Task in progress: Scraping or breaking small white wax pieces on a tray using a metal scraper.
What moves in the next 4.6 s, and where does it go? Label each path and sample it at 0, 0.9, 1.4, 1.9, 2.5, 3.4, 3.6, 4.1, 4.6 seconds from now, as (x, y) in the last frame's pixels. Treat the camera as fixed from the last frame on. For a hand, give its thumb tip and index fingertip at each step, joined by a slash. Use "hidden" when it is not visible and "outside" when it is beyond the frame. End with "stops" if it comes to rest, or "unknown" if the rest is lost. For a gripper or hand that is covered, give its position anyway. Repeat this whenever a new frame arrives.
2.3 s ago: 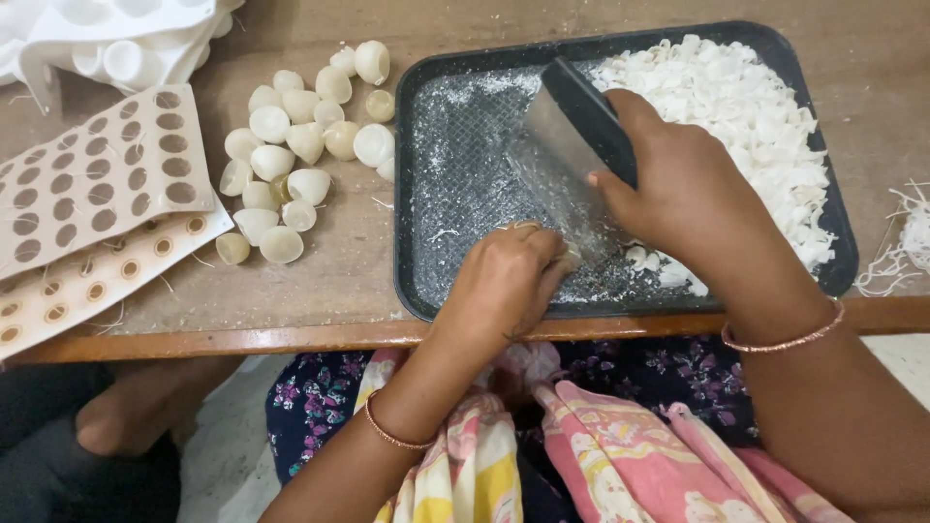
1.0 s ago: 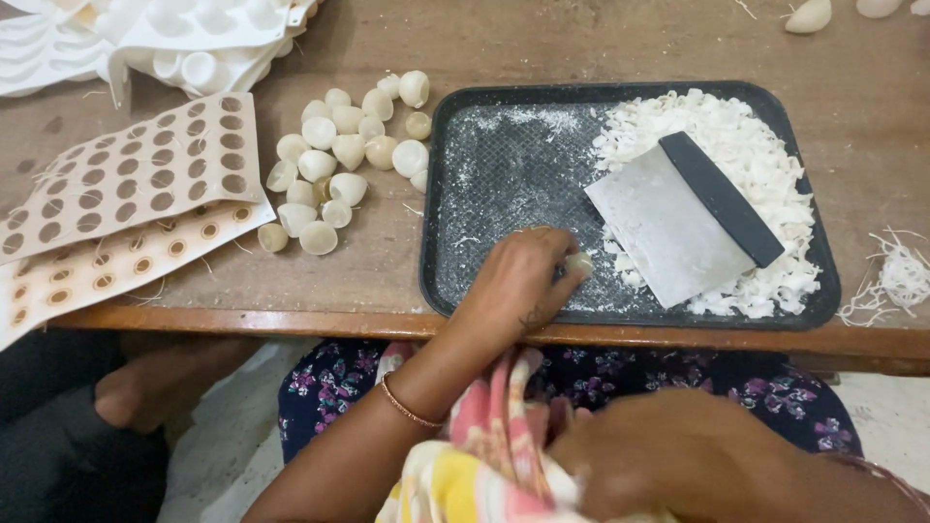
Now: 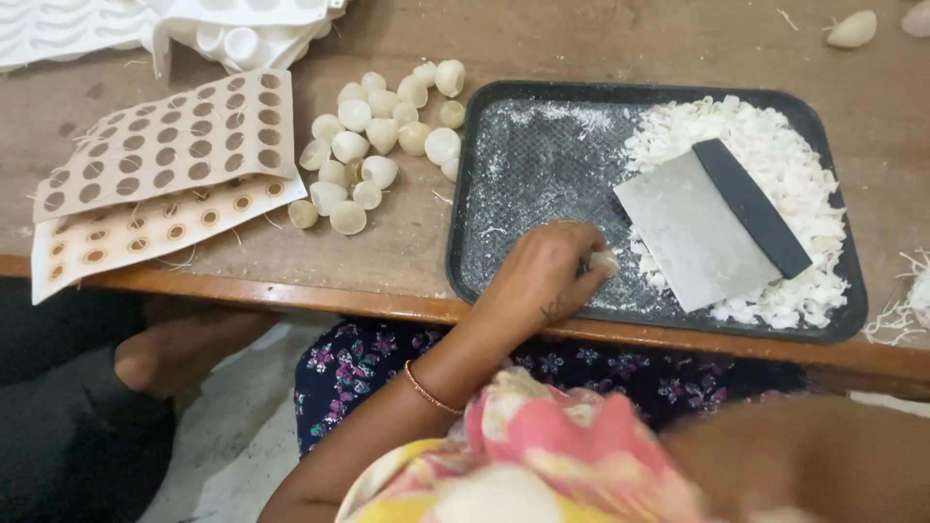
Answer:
metal scraper with black handle: (708, 227) (708, 227) (723, 230) (670, 215) (664, 210) (685, 192) (661, 207) (620, 237) (606, 238)
small translucent wax piece: (602, 263) (613, 273) (625, 271) (616, 270) (616, 267) (616, 261) (613, 266) hidden hidden
left hand: (606, 271)/(595, 254) (618, 276)/(606, 251) (630, 271)/(623, 254) (615, 274)/(609, 256) (618, 271)/(607, 257) (618, 264)/(611, 249) (616, 269)/(608, 254) (614, 279)/(598, 271) (602, 277)/(593, 275)

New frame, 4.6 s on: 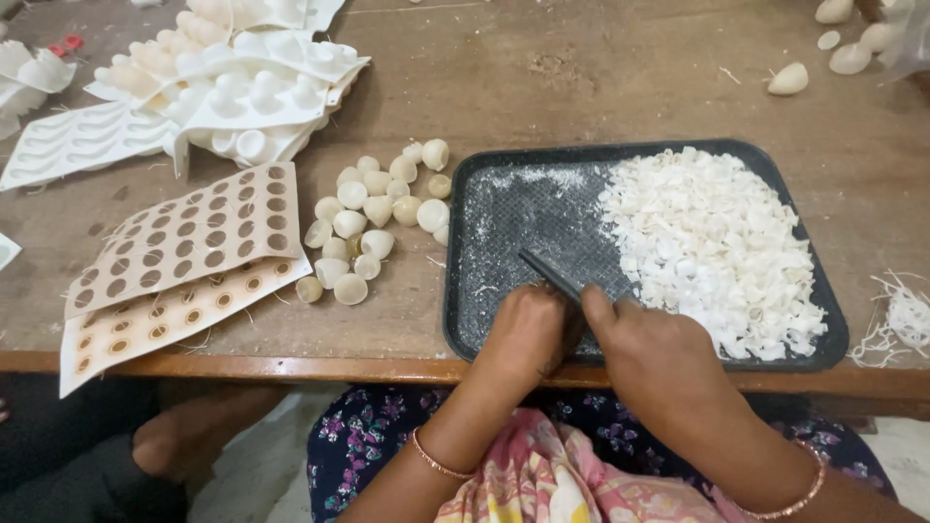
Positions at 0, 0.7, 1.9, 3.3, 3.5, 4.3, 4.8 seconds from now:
metal scraper with black handle: (559, 283) (564, 278) (585, 269) (583, 261) (578, 256) (573, 250) (567, 255)
right hand: (617, 334)/(598, 292) (616, 331)/(608, 307) (617, 313)/(622, 272) (618, 304)/(630, 262) (614, 297)/(622, 250) (610, 293)/(617, 246) (602, 297)/(612, 258)

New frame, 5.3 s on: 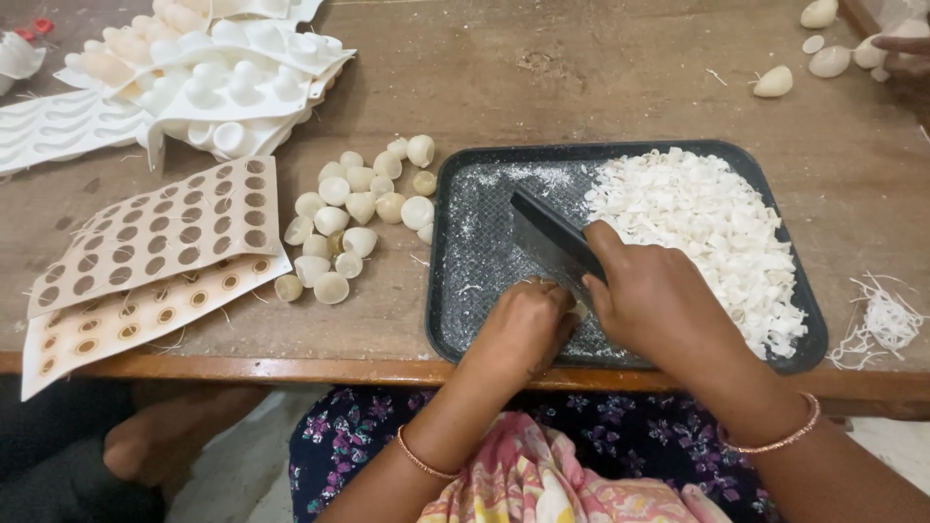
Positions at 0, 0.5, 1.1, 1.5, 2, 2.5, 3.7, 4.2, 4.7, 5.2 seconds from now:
metal scraper with black handle: (555, 244) (536, 235) (611, 213) (582, 230) (593, 224) (537, 231) (606, 219) (555, 250) (527, 222) (559, 215)
left hand: (574, 317)/(566, 309) (565, 316)/(557, 311) (580, 305)/(564, 308) (568, 307)/(567, 297) (573, 308)/(560, 288) (571, 308)/(561, 303) (574, 301)/(559, 294) (566, 307)/(556, 298) stops
right hand: (589, 283)/(600, 243) (569, 273)/(580, 243) (628, 235)/(645, 198) (606, 262)/(615, 223) (615, 264)/(630, 219) (574, 276)/(580, 234) (621, 262)/(641, 227) (592, 294)/(601, 247) (562, 262)/(569, 225) (577, 234)/(593, 197)

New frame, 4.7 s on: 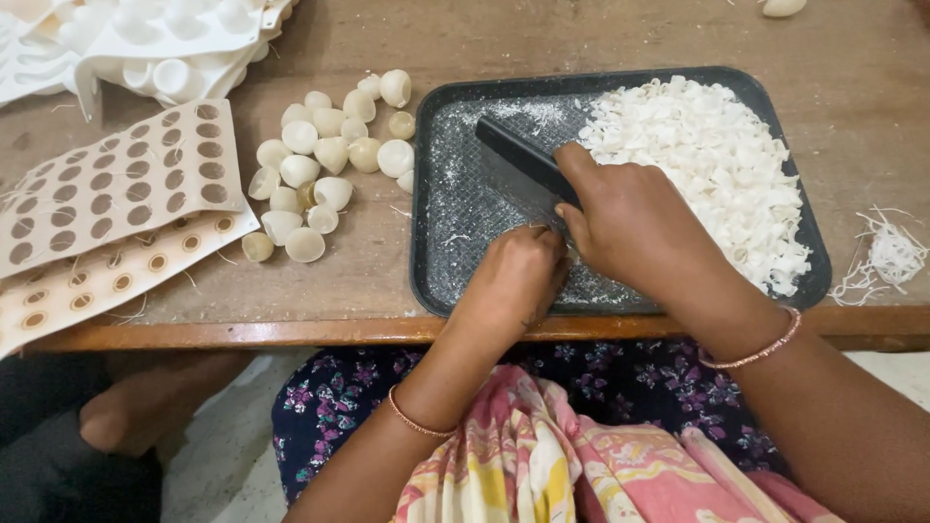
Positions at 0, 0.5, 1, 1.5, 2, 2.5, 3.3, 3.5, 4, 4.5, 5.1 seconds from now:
metal scraper with black handle: (526, 170) (560, 163) (613, 174) (577, 195) (513, 173) (576, 180) (598, 209) (599, 206) (592, 226) (548, 182) (581, 181)
right hand: (565, 214)/(572, 172) (580, 184)/(597, 142) (638, 203)/(657, 156) (606, 231)/(619, 181) (551, 214)/(556, 172) (605, 222)/(622, 171) (626, 251)/(642, 197) (625, 250)/(643, 199) (633, 269)/(640, 211) (586, 227)/(597, 181) (607, 227)/(626, 180)

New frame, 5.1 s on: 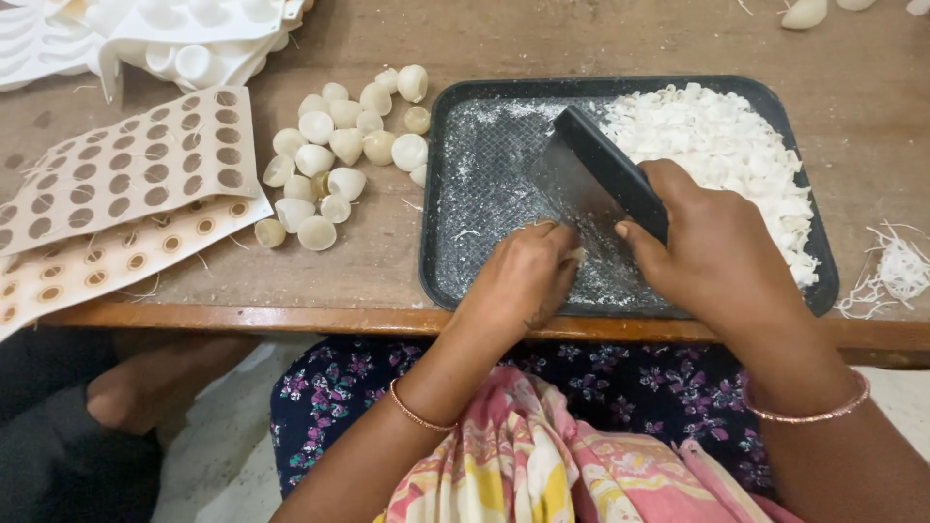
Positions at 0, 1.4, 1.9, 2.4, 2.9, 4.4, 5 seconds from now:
metal scraper with black handle: (599, 182) (596, 184) (551, 164) (636, 183) (612, 186) (609, 181) (588, 194)
right hand: (623, 230)/(644, 183) (618, 224)/(636, 180) (580, 210)/(595, 170) (650, 210)/(671, 169) (635, 232)/(657, 180) (631, 225)/(654, 186) (616, 236)/(642, 197)

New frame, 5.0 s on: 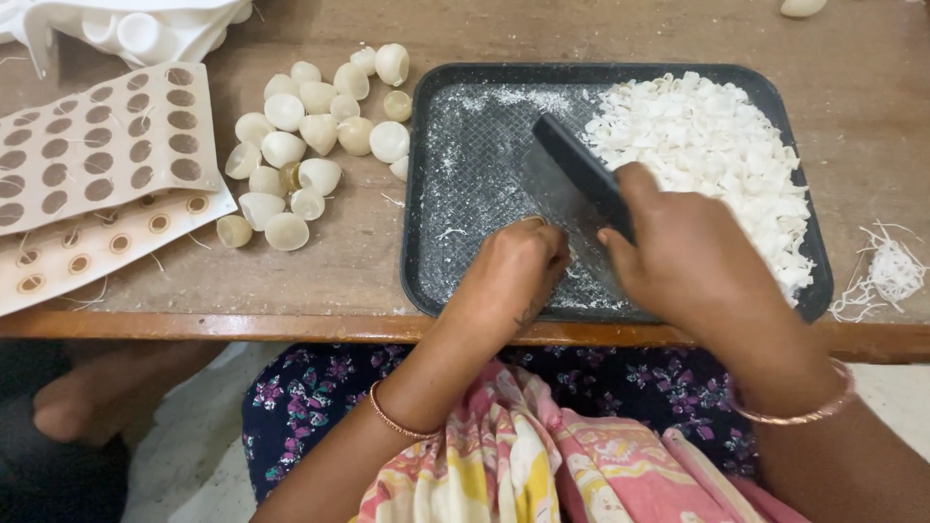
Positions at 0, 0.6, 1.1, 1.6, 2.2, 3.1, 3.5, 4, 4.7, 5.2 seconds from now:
metal scraper with black handle: (578, 193) (610, 184) (576, 182) (534, 166) (677, 179) (585, 219) (561, 204) (520, 170) (592, 208) (548, 217)
left hand: (561, 257)/(552, 258) (562, 258)/(561, 248) (551, 262)/(553, 264) (560, 265)/(555, 259) (553, 258)/(548, 251) (568, 269)/(551, 270) (559, 267)/(549, 269) (548, 264)/(546, 263) (542, 264)/(541, 272) (534, 259)/(543, 259)
right hand: (607, 238)/(634, 197) (623, 226)/(648, 188) (604, 228)/(630, 183) (563, 208)/(581, 171) (699, 214)/(726, 176) (610, 256)/(620, 201) (596, 251)/(608, 201) (558, 218)/(566, 177) (618, 255)/(631, 202) (591, 270)/(604, 235)

